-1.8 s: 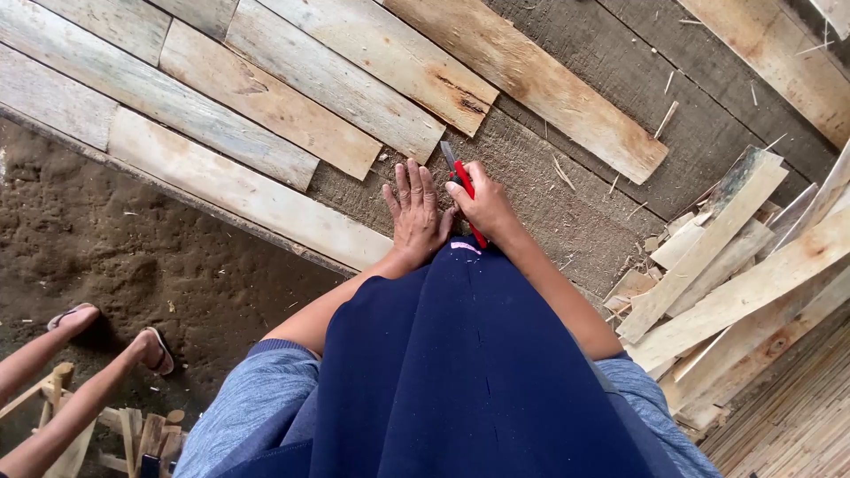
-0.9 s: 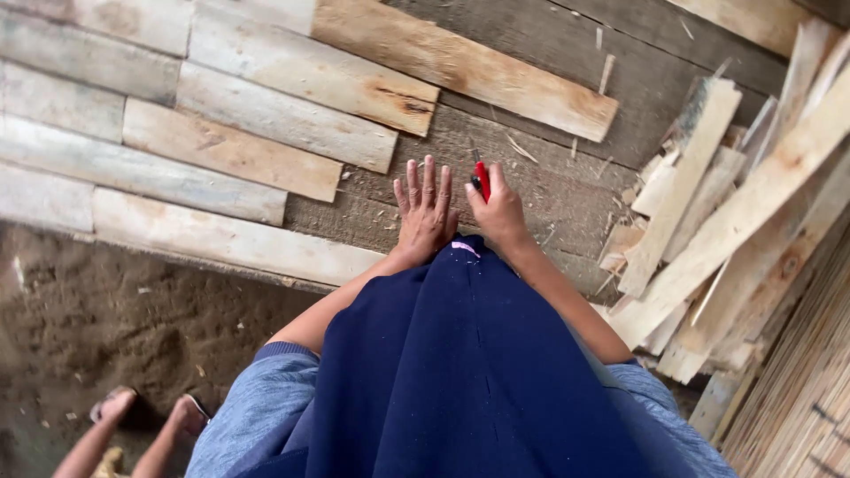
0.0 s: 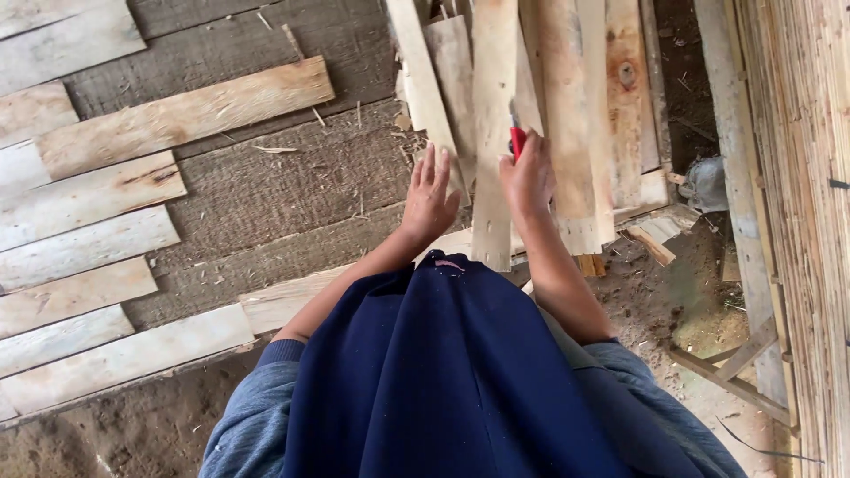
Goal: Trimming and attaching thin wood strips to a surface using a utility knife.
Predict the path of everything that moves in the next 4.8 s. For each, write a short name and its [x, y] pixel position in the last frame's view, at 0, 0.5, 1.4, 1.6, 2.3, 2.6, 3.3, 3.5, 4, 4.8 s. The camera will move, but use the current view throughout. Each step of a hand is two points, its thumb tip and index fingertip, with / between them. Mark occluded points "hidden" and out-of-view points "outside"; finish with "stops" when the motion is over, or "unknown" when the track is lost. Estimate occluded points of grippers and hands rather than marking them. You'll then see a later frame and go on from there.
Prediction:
red utility knife: [517, 138] [525, 147] [607, 149] [486, 196] [466, 157] [406, 147] [413, 135] [416, 139] [451, 119] [423, 169]
wide pale wood strip: [529, 100] [531, 104] [616, 69] [481, 78] [302, 131] [304, 129] [294, 155] [278, 191] [260, 207] [266, 185]
narrow wood strip: [422, 73] [422, 73] [422, 73] [422, 73] [422, 73] [422, 73] [422, 73] [352, 54] [403, 59] [369, 127]
long yellowish wood strip: [494, 113] [495, 83] [481, 101] stops
left hand: [458, 193]/[447, 150] [472, 180]/[451, 137] [518, 155]/[515, 125] [485, 122]/[474, 94] [296, 141]/[261, 105] [283, 182]/[292, 162] [299, 181]/[268, 132] [293, 205]/[269, 156] [276, 217]/[271, 163] [282, 205]/[284, 147]
right hand: [503, 157]/[524, 133] [512, 161]/[534, 136] [601, 134]/[606, 128] [485, 179]/[491, 171] [463, 167]/[467, 156] [375, 158]/[381, 126] [406, 142]/[414, 124] [410, 151]/[427, 123] [441, 129]/[457, 124] [408, 182]/[414, 171]

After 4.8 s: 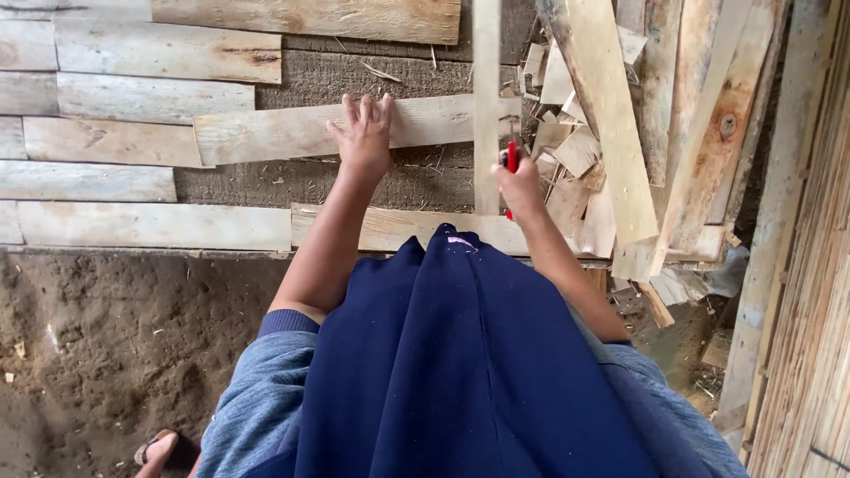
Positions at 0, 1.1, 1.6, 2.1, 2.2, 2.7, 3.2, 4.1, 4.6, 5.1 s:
red utility knife: [511, 161] [474, 186] [471, 191] [469, 191] [472, 191] [473, 193] [473, 195] [499, 143] [487, 133] [492, 177]
wide pale wood strip: [356, 129] [374, 131] [373, 132] [373, 137] [374, 135] [370, 138] [372, 139] [363, 141] stops
narrow wood strip: [486, 104] [475, 108] [476, 111] [473, 113] [473, 112] [471, 110] [473, 113] [468, 134] stops
left hand: [364, 154]/[385, 98] [463, 147]/[468, 111] [466, 153]/[475, 110] [471, 156]/[481, 107] [475, 159]/[482, 106] [475, 161]/[481, 109] [473, 162]/[481, 112] [465, 182]/[471, 118] stops
right hand: [494, 168]/[500, 160] [469, 192]/[491, 168] [466, 197]/[490, 172] [463, 196]/[492, 171] [465, 194]/[493, 169] [466, 199]/[493, 169] [466, 199]/[495, 172] [495, 145]/[496, 148] [485, 137]/[489, 142] [483, 180]/[490, 187]

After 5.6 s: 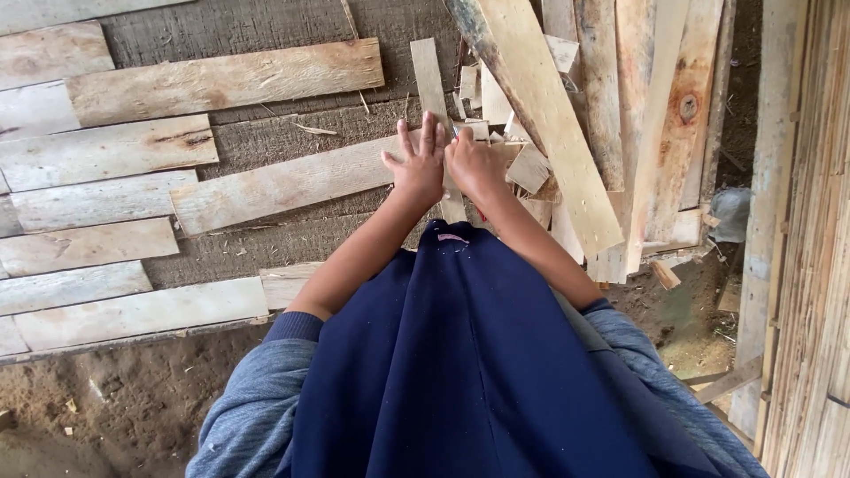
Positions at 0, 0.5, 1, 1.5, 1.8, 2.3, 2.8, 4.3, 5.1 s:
red utility knife: [457, 137] [461, 148] [473, 181] [458, 141] [461, 163] [472, 189] [501, 145] hidden [503, 146]
narrow wood strip: [437, 130] [441, 129] [442, 137] [441, 133] [442, 135] [446, 142] [444, 135] [448, 140] [524, 81]
small wood offcut with dark knot: hidden hidden hidden hidden hidden hidden [480, 149] [530, 150] [530, 150]
left hand: [443, 193]/[438, 127] [442, 193]/[440, 124] [444, 191]/[439, 127] [445, 195]/[441, 127] [438, 192]/[442, 128] [447, 198]/[444, 131] [449, 192]/[444, 124] [448, 190]/[447, 126] [437, 168]/[458, 121]
right hand: [452, 143]/[463, 147] [458, 153]/[469, 155] [466, 189]/[478, 192] [456, 150]/[467, 150] [459, 171]/[469, 172] [467, 192]/[478, 197] [487, 154]/[501, 145] [452, 203]/[475, 183] [492, 150]/[501, 136]

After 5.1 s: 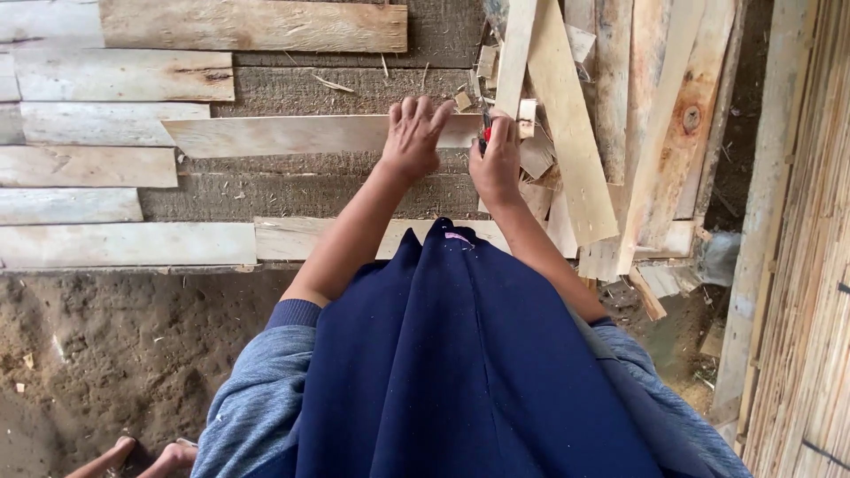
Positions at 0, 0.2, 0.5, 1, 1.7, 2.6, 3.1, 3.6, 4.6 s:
red utility knife: [486, 133] [488, 119] [498, 108] [460, 81] outside outside [371, 53] [390, 4] outside
wide pale wood strip: [323, 134] [297, 108] [342, 67] [308, 60] outside outside [321, 59] outside outside
left hand: [419, 150]/[446, 107] [436, 131]/[460, 92] [398, 116]/[395, 116] [357, 91]/[363, 96] [315, 56]/[301, 24] outside [305, 46]/[326, 26] [304, 53]/[301, 28] [308, 35]/[283, 7]
right hand: [475, 136]/[485, 121] [468, 126]/[483, 106] [471, 106]/[492, 88] [447, 92]/[452, 73] [380, 44]/outside [344, 35]/outside [369, 69]/[348, 6] [381, 34]/outside [368, 25]/outside

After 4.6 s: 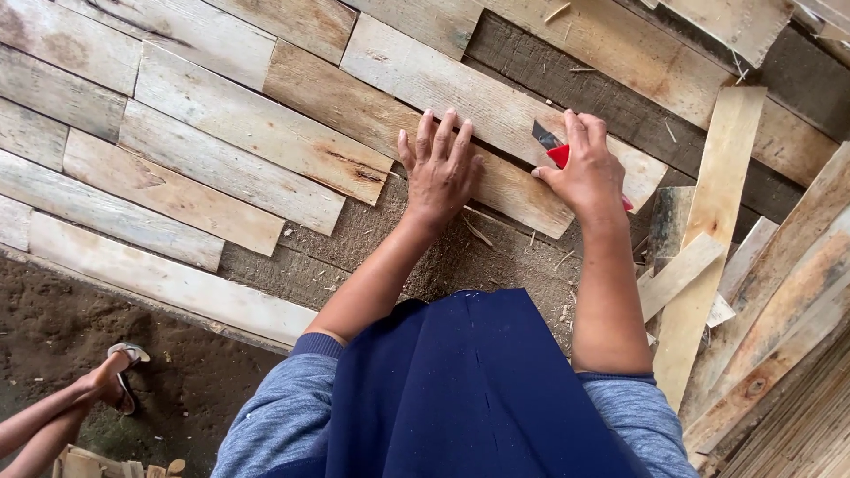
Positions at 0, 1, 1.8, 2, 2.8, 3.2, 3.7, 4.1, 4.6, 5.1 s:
red utility knife: [558, 154] [561, 166] [598, 193] [598, 198] [588, 236] [591, 229] [604, 215] [609, 201] [614, 198] [500, 158]
wide pale wood strip: [502, 112] [498, 117] [495, 130] [497, 129] [496, 126] [496, 126] [489, 127] [485, 122] [478, 122] [485, 95]
left hand: [478, 154]/[469, 123] [472, 146]/[462, 115] [476, 147]/[465, 111] [477, 151]/[464, 115] [460, 164]/[431, 126] [461, 163]/[431, 123] [445, 128]/[411, 91] [434, 119]/[406, 83] [423, 112]/[397, 83] [336, 73]/[369, 44]
right hand: [537, 173]/[567, 112] [543, 180]/[568, 128] [583, 196]/[608, 161] [583, 201]/[608, 165] [563, 226]/[577, 226] [565, 224]/[578, 223] [582, 202]/[617, 186] [585, 191]/[619, 173] [587, 190]/[635, 172] [488, 170]/[499, 133]

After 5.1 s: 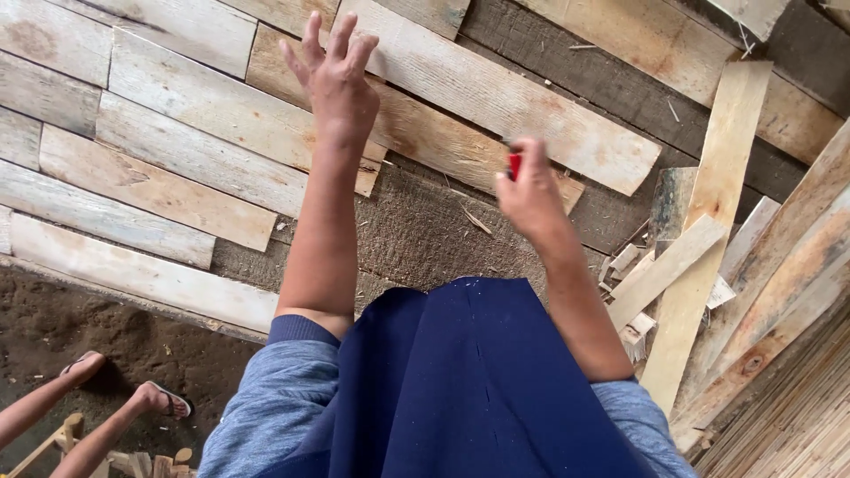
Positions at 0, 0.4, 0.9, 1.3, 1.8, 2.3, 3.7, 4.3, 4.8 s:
red utility knife: [514, 163] [414, 106] [408, 94] [412, 94] [466, 94] [475, 107] [492, 108] stops
left hand: [340, 73]/[376, 42] [355, 72]/[377, 49] [350, 67]/[378, 50] [367, 74]/[382, 50] [340, 59]/[362, 39] [373, 86]/[373, 89] [382, 99]/[386, 98] [422, 102]/[395, 56] [426, 98]/[394, 54]
right hand: [501, 175]/[513, 138] [418, 126]/[411, 89] [413, 112]/[410, 81] [422, 117]/[424, 91] [464, 113]/[473, 70] [478, 113]/[475, 77] [476, 122]/[482, 85] stops

